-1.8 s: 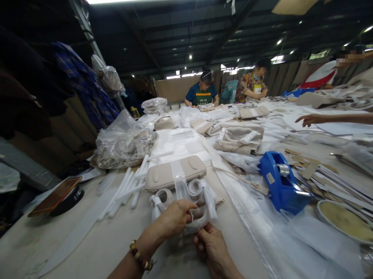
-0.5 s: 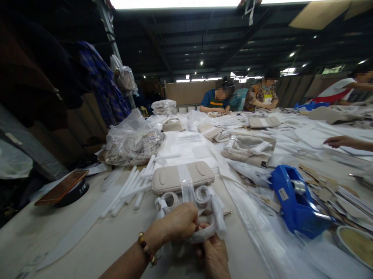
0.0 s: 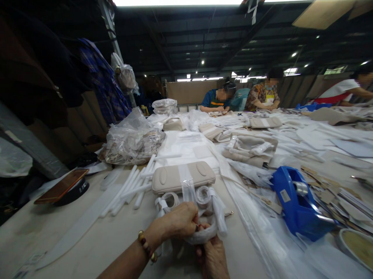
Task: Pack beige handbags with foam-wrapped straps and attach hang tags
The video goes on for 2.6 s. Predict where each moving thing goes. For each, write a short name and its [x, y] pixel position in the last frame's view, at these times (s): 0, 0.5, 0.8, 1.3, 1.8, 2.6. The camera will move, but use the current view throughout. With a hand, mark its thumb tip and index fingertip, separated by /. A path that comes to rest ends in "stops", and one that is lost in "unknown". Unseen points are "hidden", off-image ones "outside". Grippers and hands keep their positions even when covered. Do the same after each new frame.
left hand: [200, 226]/[194, 228] [195, 226]/[195, 227] [197, 226]/[194, 229] [199, 226]/[192, 228] [195, 210]/[194, 210] [180, 242]/[178, 250]
right hand: [198, 227]/[196, 229] [199, 228]/[197, 230] [198, 230]/[197, 229] [200, 230]/[196, 231] [192, 242]/[190, 251] [183, 270]/[178, 274]

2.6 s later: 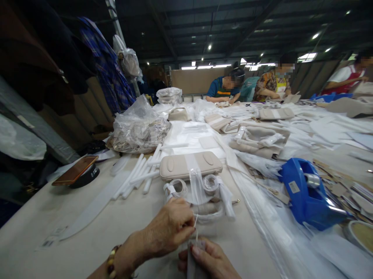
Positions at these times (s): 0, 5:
beige leather hang tag with strap: [192, 257] outside
left hand: [189, 224]/[188, 231] [221, 267]/outside

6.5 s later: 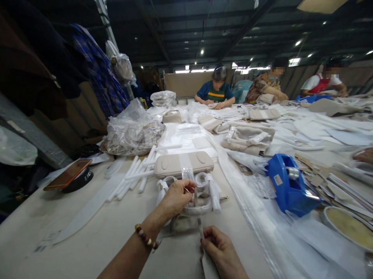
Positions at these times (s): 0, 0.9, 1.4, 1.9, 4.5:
beige leather hang tag with strap: [207, 260] [206, 260] [205, 259] [207, 258] [187, 241]
left hand: [189, 196]/[197, 189] [190, 200]/[197, 193] [190, 199]/[196, 196] [191, 194]/[190, 194] [187, 258]/[178, 267]
right hand: [200, 239]/[201, 243] [198, 236]/[200, 239] [198, 236]/[198, 238] [196, 235]/[196, 238] [183, 247]/[184, 249]

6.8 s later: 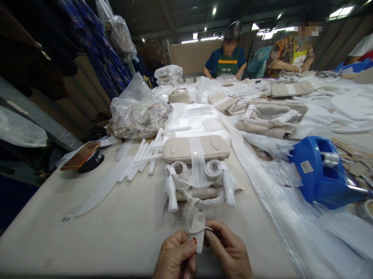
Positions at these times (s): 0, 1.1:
left hand: [196, 238]/[192, 251] [201, 242]/[207, 243]
right hand: [206, 232]/[201, 232] [203, 230]/[209, 235]

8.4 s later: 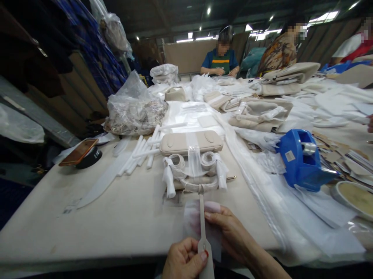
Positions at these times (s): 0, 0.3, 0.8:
left hand: [208, 251]/[204, 257] [206, 250]/[202, 259] [200, 252]/[203, 229]
right hand: [203, 219]/[195, 210] [205, 226]/[193, 204] [200, 221]/[191, 202]

